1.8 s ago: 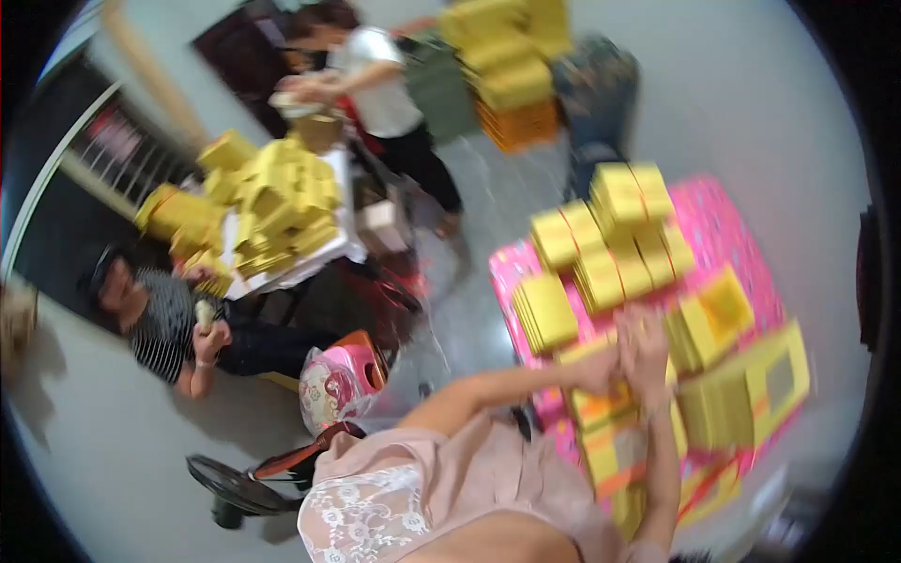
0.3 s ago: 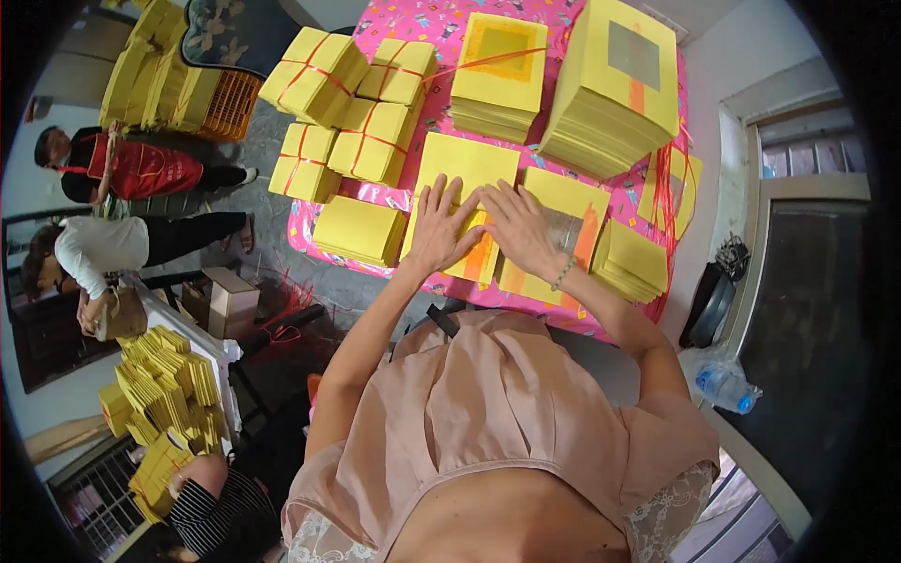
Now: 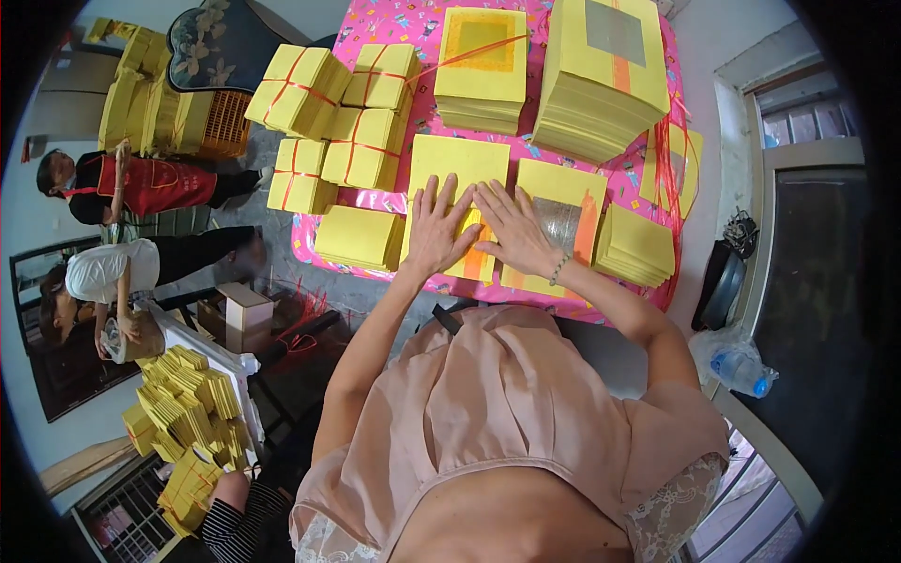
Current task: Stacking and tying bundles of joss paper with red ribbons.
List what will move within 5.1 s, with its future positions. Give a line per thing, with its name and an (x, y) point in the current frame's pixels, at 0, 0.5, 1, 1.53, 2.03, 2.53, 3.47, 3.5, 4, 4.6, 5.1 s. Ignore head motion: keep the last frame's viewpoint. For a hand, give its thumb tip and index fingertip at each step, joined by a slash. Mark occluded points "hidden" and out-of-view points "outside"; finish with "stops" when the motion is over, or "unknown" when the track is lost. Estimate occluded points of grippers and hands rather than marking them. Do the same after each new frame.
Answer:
folded yellow joss paper: (459, 166) (462, 169) (462, 170) (460, 170) (454, 175) (459, 173) (455, 172) (453, 171) (397, 198) (362, 241) (364, 239)
left hand: (479, 229)/(474, 190) (476, 235)/(462, 190) (466, 246)/(456, 201) (464, 243)/(457, 202) (467, 245)/(454, 201) (473, 231)/(459, 189) (469, 183)/(443, 191) (469, 181)/(442, 190) (401, 208)/(384, 200) (357, 253)/(348, 254) (361, 257)/(333, 257)

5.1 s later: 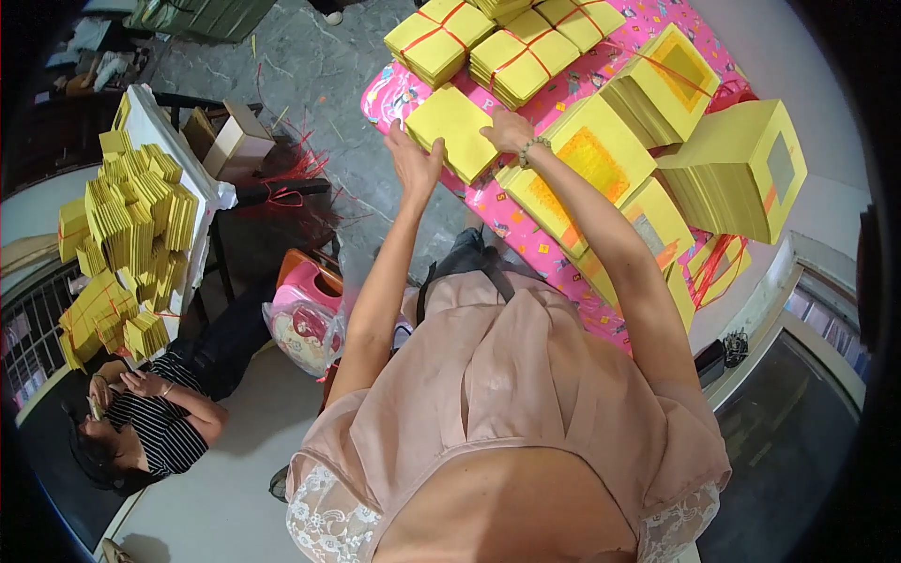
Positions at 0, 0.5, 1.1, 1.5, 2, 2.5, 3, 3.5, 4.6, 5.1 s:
folded yellow joss paper: (583, 169) (583, 169) (583, 169) (580, 171) (578, 172) (580, 170) (582, 170) (584, 143) stops
left hand: (438, 144)/(407, 127) (481, 170)/(437, 119) (468, 148)/(428, 100) (529, 230)/(539, 206) (533, 224)/(538, 208) (535, 221)/(540, 203) (557, 220)/(548, 203) (573, 210)/(598, 181) (581, 207)/(596, 169) (576, 211)/(592, 173)
right hand: (479, 132)/(498, 119) (477, 140)/(493, 125) (571, 251)/(584, 234) (564, 252)/(576, 240) (569, 244)/(574, 243) (571, 238)/(576, 238) (587, 235)/(589, 227) (615, 168)/(619, 167) (602, 133)/(609, 122) (599, 135)/(607, 123)

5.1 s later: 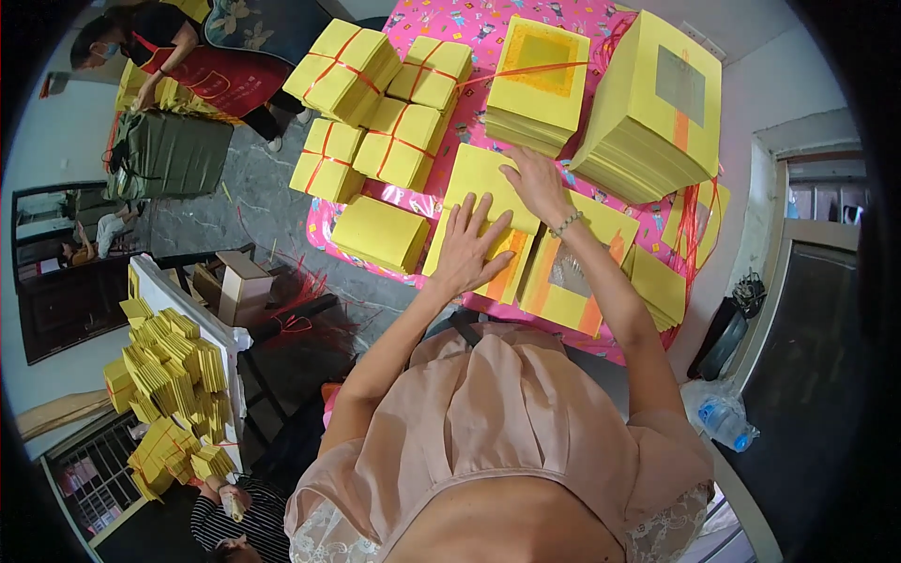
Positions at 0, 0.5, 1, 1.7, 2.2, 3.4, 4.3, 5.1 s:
folded yellow joss paper: (496, 186) (497, 184) (498, 184) (504, 179) (507, 174) (399, 210) (396, 226) hidden
left hand: (511, 253)/(509, 212) (509, 254)/(506, 215) (509, 255)/(509, 213) (500, 251)/(490, 200) (502, 230)/(490, 190) (389, 230)/(373, 227) (385, 239)/(388, 240) (379, 263)/(358, 251)
right hand: (503, 171)/(507, 154) (524, 249)/(520, 227) (510, 268)/(513, 224) (512, 268)/(523, 217) (521, 233)/(521, 202) (411, 199)/(414, 178) (413, 213)/(416, 193) (397, 246)/(388, 214)

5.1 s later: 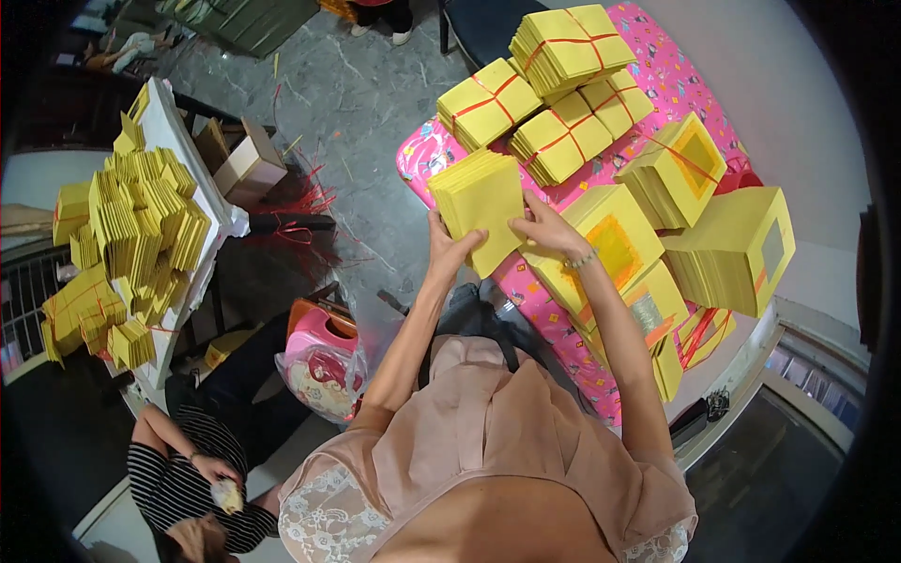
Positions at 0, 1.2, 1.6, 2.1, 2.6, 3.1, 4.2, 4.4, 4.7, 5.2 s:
stack of folded yellow joss paper: (479, 210) (660, 377) (653, 378) (660, 363) (666, 373) (663, 377) (650, 348) (628, 317) (591, 250) (596, 263)
left hand: (482, 230)/(456, 203) (644, 398)/(685, 362) (646, 395)/(683, 355) (652, 385)/(674, 360) (654, 386)/(674, 366) (655, 392)/(675, 371) (664, 354)/(668, 307) (646, 303)/(636, 279) (597, 236)/(587, 218) (631, 246)/(617, 224)
right hand: (509, 224)/(507, 188) (633, 390)/(666, 374) (628, 381)/(666, 372) (639, 375)/(669, 373) (637, 380)/(661, 377) (630, 383)/(657, 380) (653, 367)/(666, 339) (665, 333)/(650, 307) (641, 245)/(607, 237) (670, 291)/(646, 273)

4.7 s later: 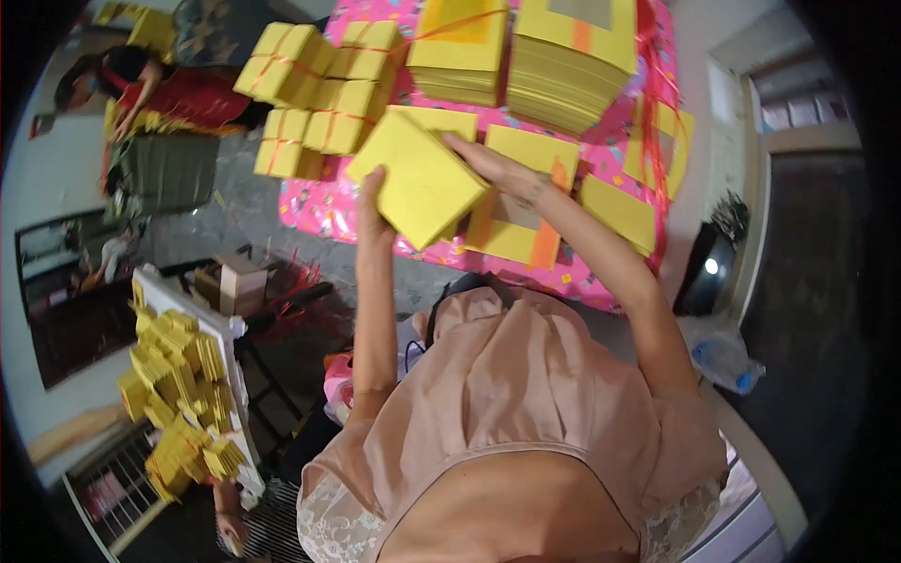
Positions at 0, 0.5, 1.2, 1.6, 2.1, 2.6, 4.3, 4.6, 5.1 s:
stack of folded yellow joss paper: (418, 176) (410, 187) (617, 193) (605, 201) (593, 200) (593, 196) (605, 175) (603, 181) (599, 183)
stack of folded yellow joss paper: (618, 214) (618, 214) (618, 214) (618, 214) (618, 214) (630, 254) (651, 249) (651, 252) (648, 255)
left hand: (379, 169)/(386, 158) (375, 158)/(384, 146) (631, 177)/(624, 175) (621, 191)/(612, 192) (615, 189)/(610, 187) (610, 180)/(602, 184) (596, 139)/(603, 152) (598, 143)/(600, 161) (601, 152)/(604, 167)
right hand: (442, 135)/(424, 154) (479, 149)/(470, 152) (610, 208)/(619, 220) (599, 224)/(602, 236) (586, 241)/(590, 242) (592, 244)/(589, 248) (641, 247)/(642, 244) (636, 247)/(639, 245) (624, 239)/(629, 241)

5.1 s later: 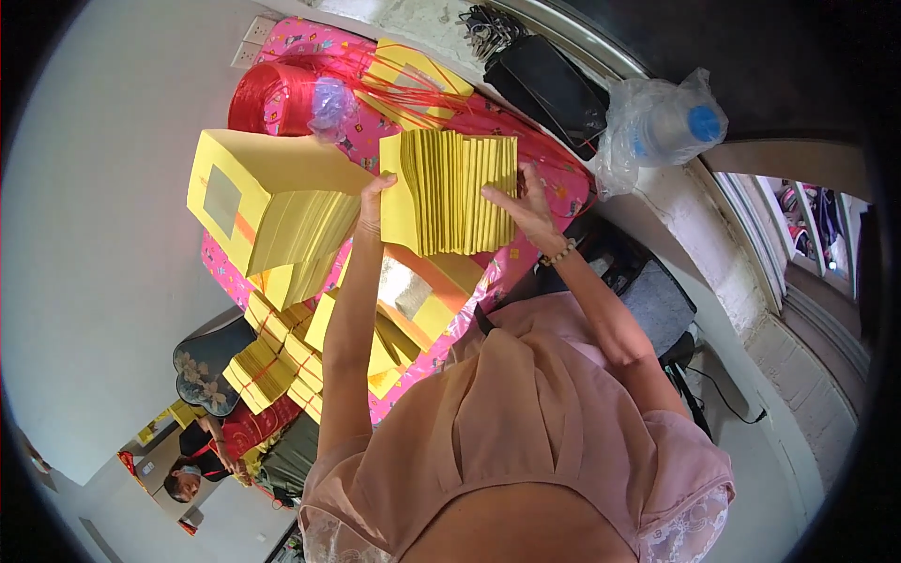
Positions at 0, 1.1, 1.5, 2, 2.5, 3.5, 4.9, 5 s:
stack of folded yellow joss paper: (420, 191) (418, 191) (413, 189) (416, 192) (418, 193) (450, 195) (381, 165) (366, 166)
stack of folded yellow joss paper: (487, 193) (487, 200) (486, 192) (488, 195) (487, 196) (498, 211) (472, 215) (466, 219)
left hand: (389, 178)/(414, 169) (390, 173)/(413, 171) (382, 176)/(407, 165) (383, 180)/(407, 171) (386, 180)/(411, 173) (429, 178)/(443, 175) (324, 183)/(340, 143) (303, 185)/(319, 142)
right hand: (483, 190)/(500, 169) (500, 191)/(495, 182) (514, 178)/(503, 175) (503, 183)/(502, 175) (497, 187)/(501, 174) (503, 204)/(494, 199) (495, 185)/(498, 178) (497, 187)/(497, 178)

